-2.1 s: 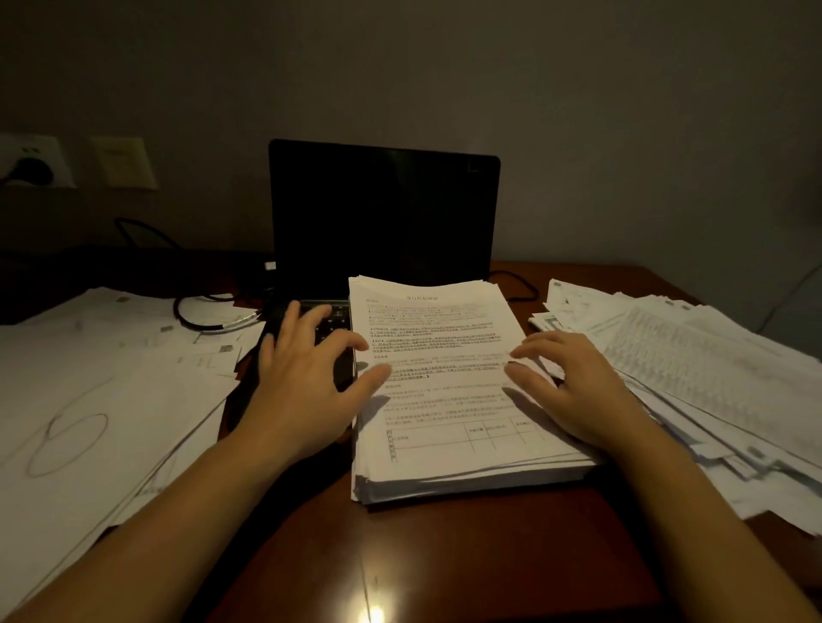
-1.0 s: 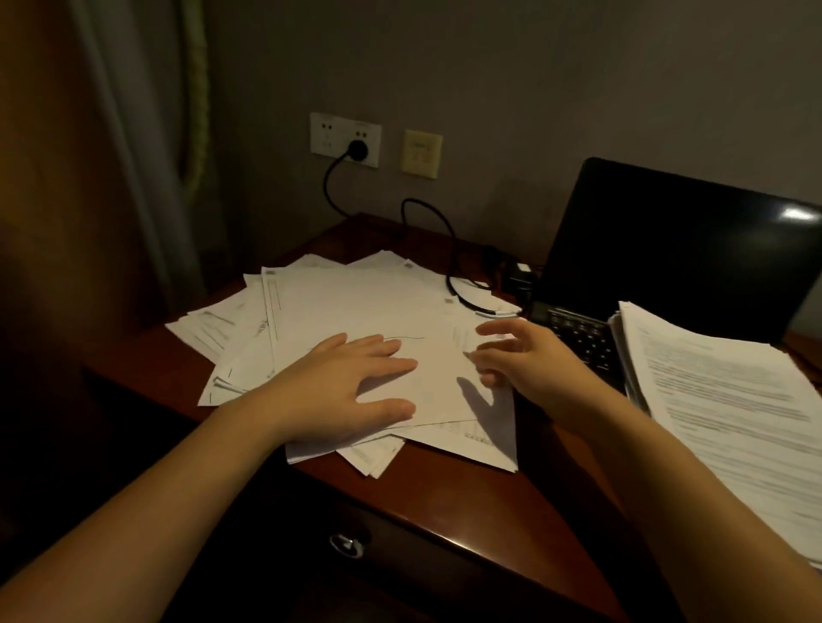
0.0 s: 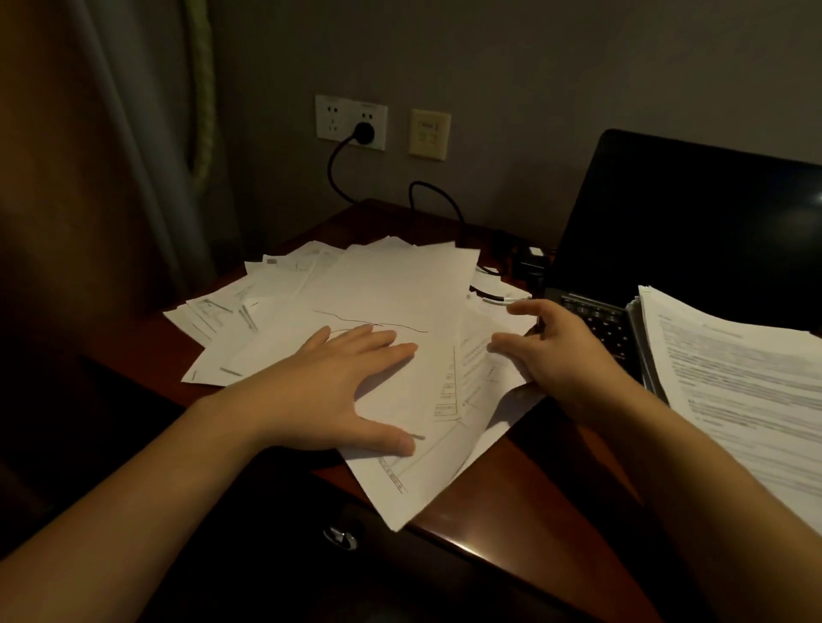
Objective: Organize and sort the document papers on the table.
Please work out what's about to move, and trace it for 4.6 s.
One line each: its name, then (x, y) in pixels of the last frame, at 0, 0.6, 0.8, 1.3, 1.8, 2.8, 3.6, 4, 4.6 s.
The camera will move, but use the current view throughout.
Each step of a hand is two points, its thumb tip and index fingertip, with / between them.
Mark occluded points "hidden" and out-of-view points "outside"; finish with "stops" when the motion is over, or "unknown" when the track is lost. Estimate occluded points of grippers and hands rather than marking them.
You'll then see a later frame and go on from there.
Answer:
bunch of white papers with a pen scribble on top: (366, 340) (356, 325) (355, 321) (354, 318) (357, 320) (391, 351) stops
left hand: (419, 437)/(415, 335) (422, 382)/(422, 331) (432, 395)/(432, 335) (434, 393)/(430, 317) (448, 397)/(435, 290) (440, 359)/(462, 312) (459, 407)/(468, 357) (420, 366)/(462, 323) (462, 399)/(462, 330)
right hand: (485, 337)/(503, 303) (481, 385)/(493, 316) (472, 397)/(486, 310) (474, 388)/(481, 305) (467, 388)/(465, 295) (481, 394)/(490, 302) (469, 379)/(490, 305) (480, 377)/(492, 305) (505, 361)/(493, 291)

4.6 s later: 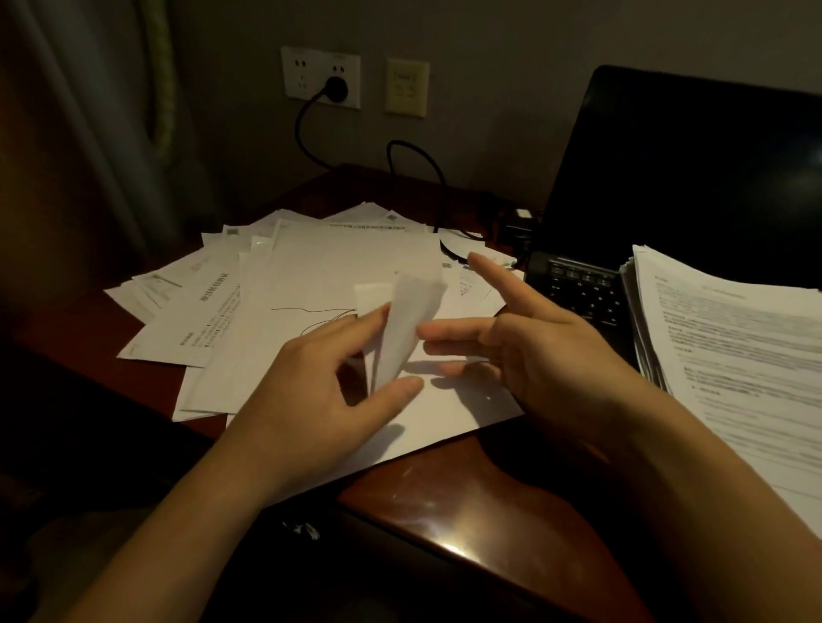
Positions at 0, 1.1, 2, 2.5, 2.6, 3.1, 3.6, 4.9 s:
bunch of white papers with a pen scribble on top: (337, 324) (333, 326) (320, 325) (315, 321) (312, 325) (337, 315) (357, 333) (369, 337)
left hand: (426, 375)/(424, 295) (451, 418)/(428, 310) (369, 344)/(385, 268) (358, 341)/(372, 278) (354, 351)/(374, 290) (347, 317)/(363, 243) (445, 412)/(435, 306) (433, 401)/(385, 265)
right hand: (481, 330)/(468, 253) (437, 343)/(469, 265) (464, 331)/(481, 276) (422, 398)/(485, 262) (445, 382)/(507, 266) (496, 314)/(548, 256) (477, 396)/(484, 420) (505, 327)/(452, 384)

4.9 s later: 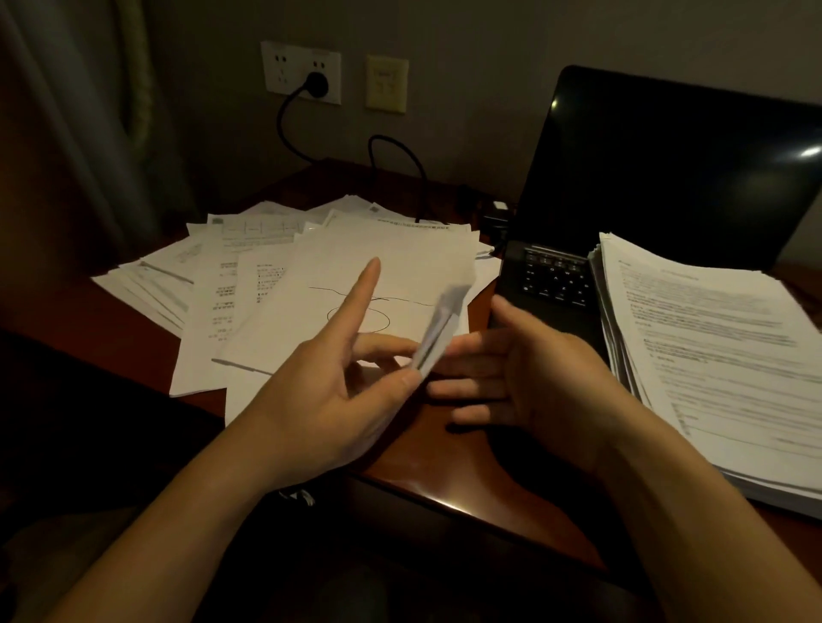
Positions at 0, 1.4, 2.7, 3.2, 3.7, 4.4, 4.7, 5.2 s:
bunch of white papers with a pen scribble on top: (360, 312) (498, 144) (548, 292) (707, 359) (715, 375) (692, 349) stops
bunch of printed forms with a table and QR code: hidden hidden (277, 289) (277, 289) (277, 289) (277, 289) (277, 289) (307, 299)
left hand: (420, 364)/(374, 244) (354, 98)/(361, 58) (466, 235)/(485, 238) (642, 301)/(635, 253) (655, 322)/(647, 301) (629, 310)/(606, 258) (479, 299)/(457, 253) (359, 319)/(339, 269)
right hand: (484, 303)/(436, 357) (544, 176)/(552, 167) (625, 270)/(621, 265) (816, 344)/(820, 314) (800, 361)/(820, 321) (684, 327)/(672, 285) (526, 310)/(518, 286) (415, 292)/(426, 256)

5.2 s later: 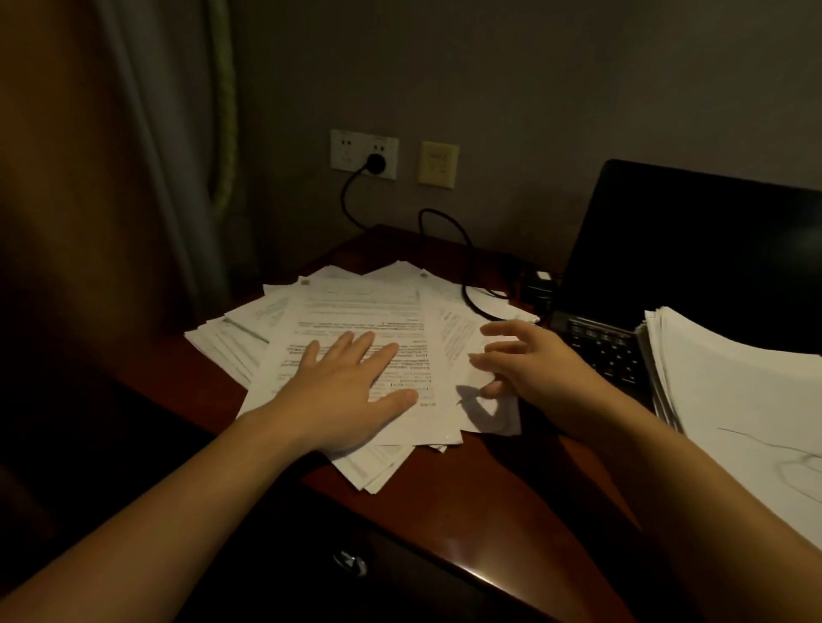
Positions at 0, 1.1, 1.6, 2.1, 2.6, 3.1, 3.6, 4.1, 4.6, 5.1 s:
bunch of printed forms with a table and QR code: (353, 353) (329, 375) (383, 357) (383, 349) (368, 350) (358, 356) (366, 351) stops
loose pile of printed sheets: (257, 340) (257, 340) (276, 378) (287, 379) (272, 383) stops
left hand: (414, 386)/(394, 335) (389, 339)/(373, 306) (396, 349)/(380, 312) (429, 383)/(415, 340) (438, 377)/(439, 362) (424, 427)/(414, 366) (431, 421)/(427, 353) (391, 388)/(413, 331) (407, 402)/(420, 343) (402, 404)/(402, 341)
right hand: (467, 363)/(477, 328) (437, 384)/(432, 355) (445, 335)/(441, 322) (466, 393)/(480, 349) (465, 395)/(479, 342) (455, 392)/(467, 351) (455, 406)/(462, 354) (451, 406)/(467, 338) (452, 372)/(457, 316) (452, 398)/(470, 348)

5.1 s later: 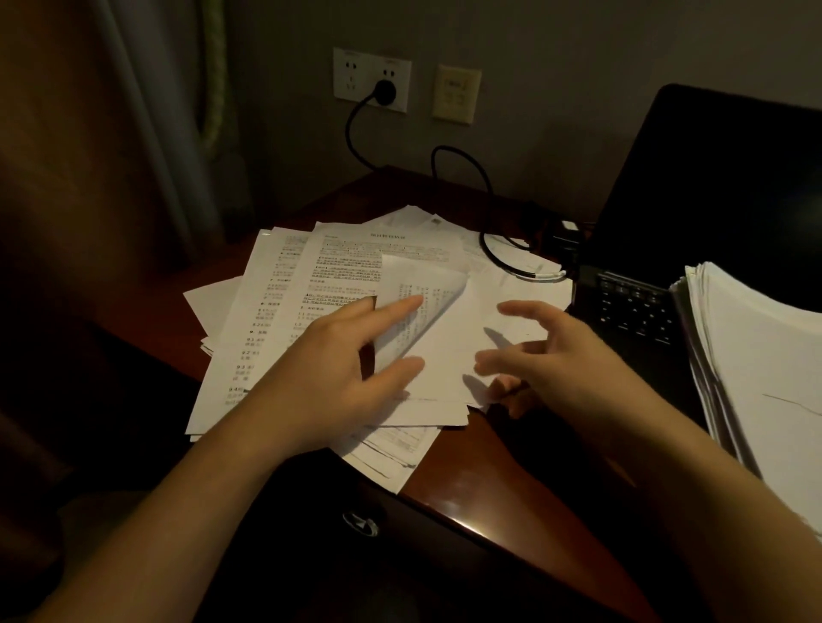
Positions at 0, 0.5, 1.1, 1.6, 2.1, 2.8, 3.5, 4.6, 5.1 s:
bunch of printed forms with a table and QR code: (375, 302) (377, 303) (374, 308) (401, 312) (406, 315) (409, 314) (410, 315) (414, 313) (475, 304)
left hand: (420, 362)/(420, 291) (436, 371)/(421, 278) (393, 333)/(423, 288) (480, 400)/(473, 302) (456, 394)/(458, 309) (422, 349)/(478, 308) (452, 388)/(456, 299) (424, 345)/(442, 288) (444, 318)/(454, 274)
right hand: (474, 356)/(494, 301) (470, 336)/(493, 266) (442, 389)/(457, 295) (505, 378)/(504, 268) (480, 359)/(514, 268) (479, 359)/(516, 267) (481, 355)/(511, 265) (516, 314)/(531, 257) (523, 324)/(517, 298)

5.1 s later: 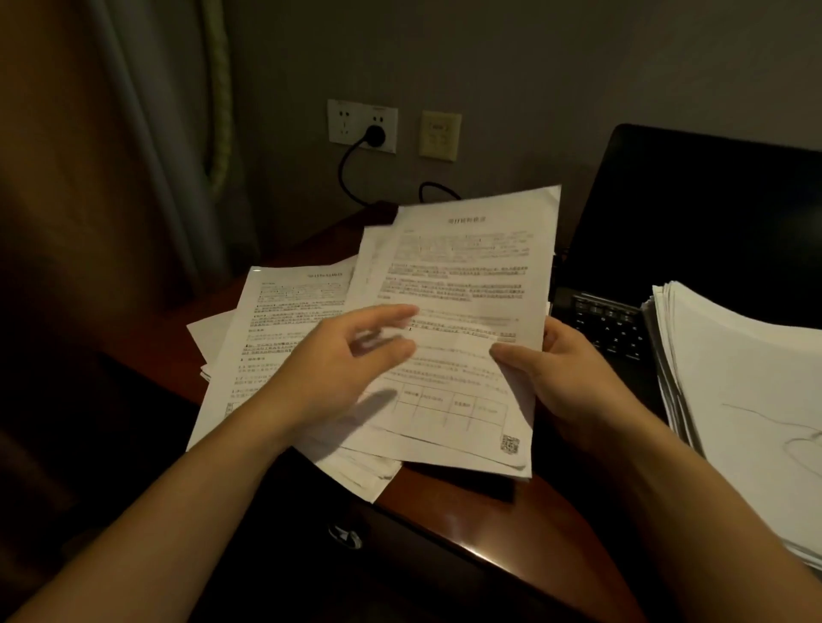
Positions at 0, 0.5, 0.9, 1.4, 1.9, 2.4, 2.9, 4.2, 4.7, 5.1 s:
bunch of printed forms with a table and QR code: (450, 328) (515, 162) (451, 182) (511, 186) outside outside outside (619, 290) stops
loose pile of printed sheets: (289, 347) (289, 347) (289, 347) (289, 347) (289, 347) (289, 347) (289, 347) (317, 354) (305, 345) (304, 343)
left hand: (415, 341)/(425, 301) (355, 201)/(371, 220) (366, 218)/(372, 215) (404, 239)/(389, 172) (662, 321)/(670, 244) (727, 395)/(756, 352) (720, 382)/(701, 351) (378, 344)/(362, 306) (365, 342)/(336, 302) (359, 339)/(337, 300)
right hand: (493, 345)/(487, 321) (547, 275)/(530, 266) (510, 273)/(526, 238) (549, 283)/(558, 249) outside outside outside (420, 338)/(426, 329) (423, 303)/(439, 283) (396, 281)/(423, 261)

